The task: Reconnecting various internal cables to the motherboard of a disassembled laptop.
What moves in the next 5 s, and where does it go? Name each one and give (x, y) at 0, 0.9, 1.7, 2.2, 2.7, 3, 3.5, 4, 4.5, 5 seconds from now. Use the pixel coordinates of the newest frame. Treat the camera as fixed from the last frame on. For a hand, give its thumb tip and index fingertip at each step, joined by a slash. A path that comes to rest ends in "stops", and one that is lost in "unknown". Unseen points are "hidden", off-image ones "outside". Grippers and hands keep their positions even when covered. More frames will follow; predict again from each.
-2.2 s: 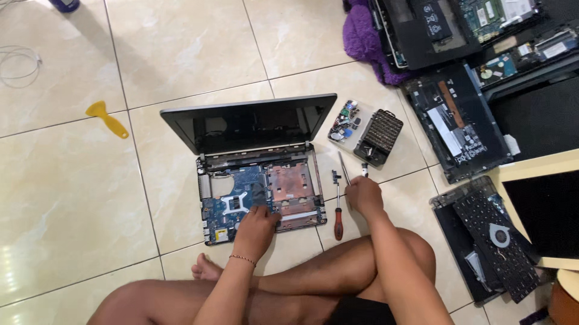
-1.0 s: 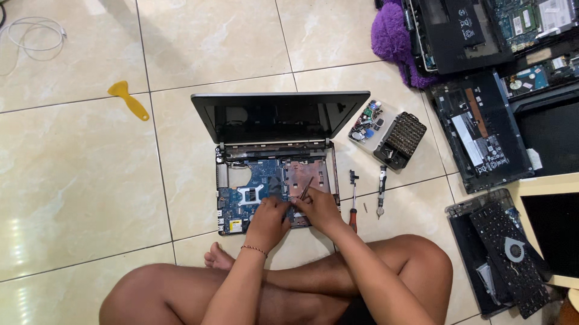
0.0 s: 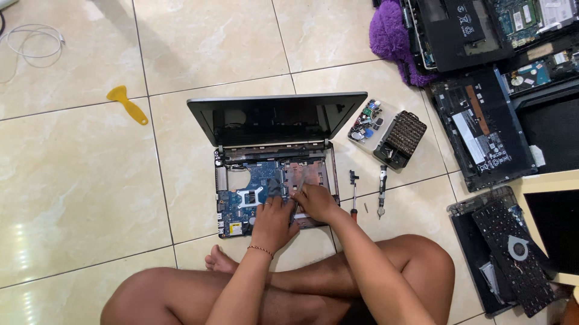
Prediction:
metal tweezers: (300, 186) (305, 186) (320, 215) (318, 215) (318, 214) (307, 219) (306, 229) (303, 237) (309, 245) (309, 246)
left hand: (296, 223)/(292, 205) (295, 224)/(294, 205) (292, 224)/(294, 214) (292, 225)/(289, 211) (292, 225)/(290, 211) (287, 229)/(286, 208) stops
right hand: (293, 192)/(301, 202) (299, 192)/(299, 202) (310, 213)/(313, 226) (307, 214)/(311, 213) (307, 211)/(306, 212) (295, 220)/(297, 215) (294, 225)/(290, 219) (291, 230)/(291, 213) stops

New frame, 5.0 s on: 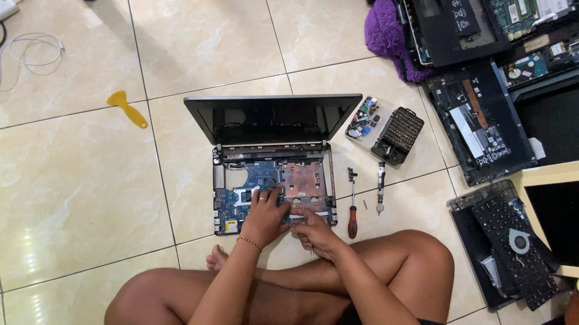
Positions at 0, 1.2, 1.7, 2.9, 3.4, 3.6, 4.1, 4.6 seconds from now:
metal tweezers: (310, 243) (301, 214) (301, 214) (304, 214) (317, 215) (326, 198) (311, 204) (308, 204)
white ribbon cable: (311, 215) (309, 214) (308, 215) (310, 215) (306, 216) (306, 216) (301, 216) (298, 216)
left hand: (287, 226)/(286, 208) (289, 222)/(287, 188) (286, 226)/(287, 199) (289, 223)/(291, 213) stops
right hand: (289, 228)/(288, 212) (296, 224)/(304, 196) (295, 228)/(306, 195) (298, 225)/(307, 209) (318, 201)/(315, 205) (325, 199)/(318, 205) (308, 208)/(304, 206) (303, 208)/(300, 210)

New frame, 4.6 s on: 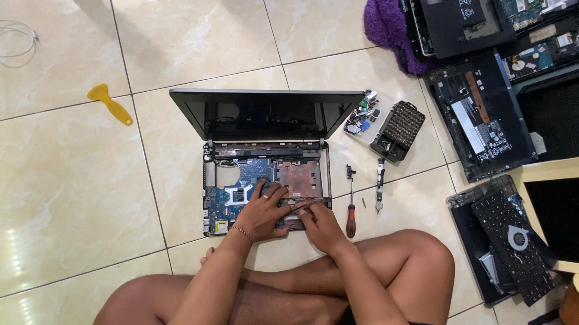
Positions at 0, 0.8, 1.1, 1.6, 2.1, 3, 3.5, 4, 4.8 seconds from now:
metal tweezers: (307, 205) (296, 201) (297, 204) (299, 206) (300, 204) (294, 216) (290, 217) (289, 218) (286, 215)
white ribbon cable: (297, 218) (298, 216) (300, 217) (303, 217) (297, 217) (309, 213) stops
left hand: (288, 228)/(286, 211) (292, 226)/(286, 210) (292, 226)/(287, 211) (292, 227)/(289, 212) (286, 230)/(285, 206) (273, 231)/(269, 223) (275, 217)/(276, 217) stops
right hand: (302, 209)/(299, 211) (301, 187)/(298, 190) (301, 192)/(296, 199) (303, 191)/(297, 198) (299, 206)/(296, 209) (290, 223)/(290, 213) stops

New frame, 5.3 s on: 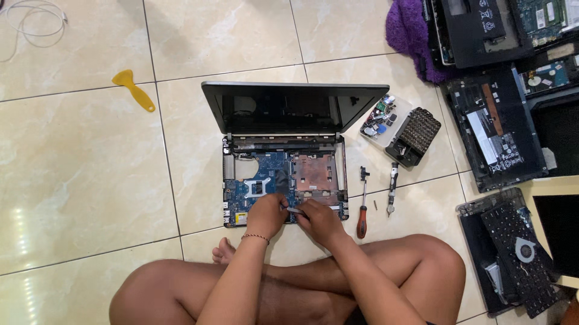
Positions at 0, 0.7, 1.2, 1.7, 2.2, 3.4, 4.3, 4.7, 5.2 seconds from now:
metal tweezers: (296, 210) (294, 208) (294, 210) (296, 205) (294, 206) (302, 207) (343, 194) (394, 221) hidden
left hand: (284, 211)/(285, 209) (286, 211)/(285, 208) (285, 213)/(285, 208) (285, 210)/(285, 207) (286, 211)/(285, 206) (287, 211)/(284, 208) (294, 210)/(285, 209) (293, 211)/(286, 209) (258, 219)/(248, 196)
right hand: (299, 215)/(297, 209) (296, 215)/(299, 210) (297, 213)/(300, 208) (297, 214)/(298, 204) (296, 214)/(299, 210) (299, 214)/(300, 210) (343, 189)/(341, 185) (395, 220)/(397, 222) (378, 199)/(385, 196)

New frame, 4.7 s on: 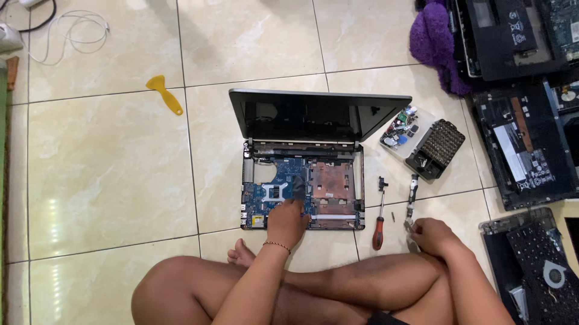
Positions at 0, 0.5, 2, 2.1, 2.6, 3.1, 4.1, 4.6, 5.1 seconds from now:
left hand: (308, 217)/(301, 215) (274, 223)/(265, 199) (254, 176)/(253, 159) (253, 176)/(252, 159) (254, 177)/(254, 159) (258, 181)/(255, 161) (258, 180)/(258, 162) (258, 179)/(251, 160) (257, 179)/(261, 161)
right hand: (412, 233)/(414, 235) (396, 211)/(403, 209) (270, 160)/(274, 154) (267, 159)/(272, 154) (270, 155)/(273, 152) (264, 159)/(264, 157) (275, 161)/(274, 159) stops

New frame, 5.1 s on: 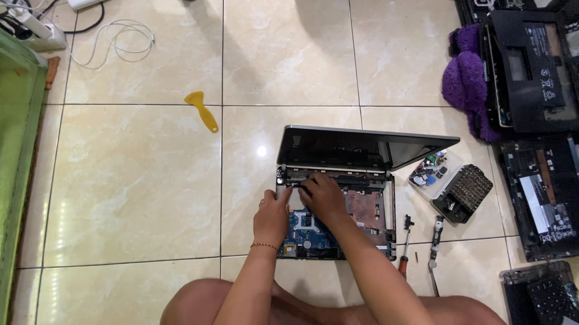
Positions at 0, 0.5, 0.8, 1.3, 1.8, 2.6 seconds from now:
left hand: (286, 207)/(291, 189) (286, 209)/(293, 190) (287, 210)/(291, 188) (290, 211)/(288, 191) (332, 259)/(333, 226) (338, 255)/(332, 226)
right hand: (301, 188)/(304, 185) (308, 193)/(308, 187) (334, 236)/(334, 227) (464, 305)/(469, 292) (410, 265)/(411, 245) (398, 273)/(395, 253)

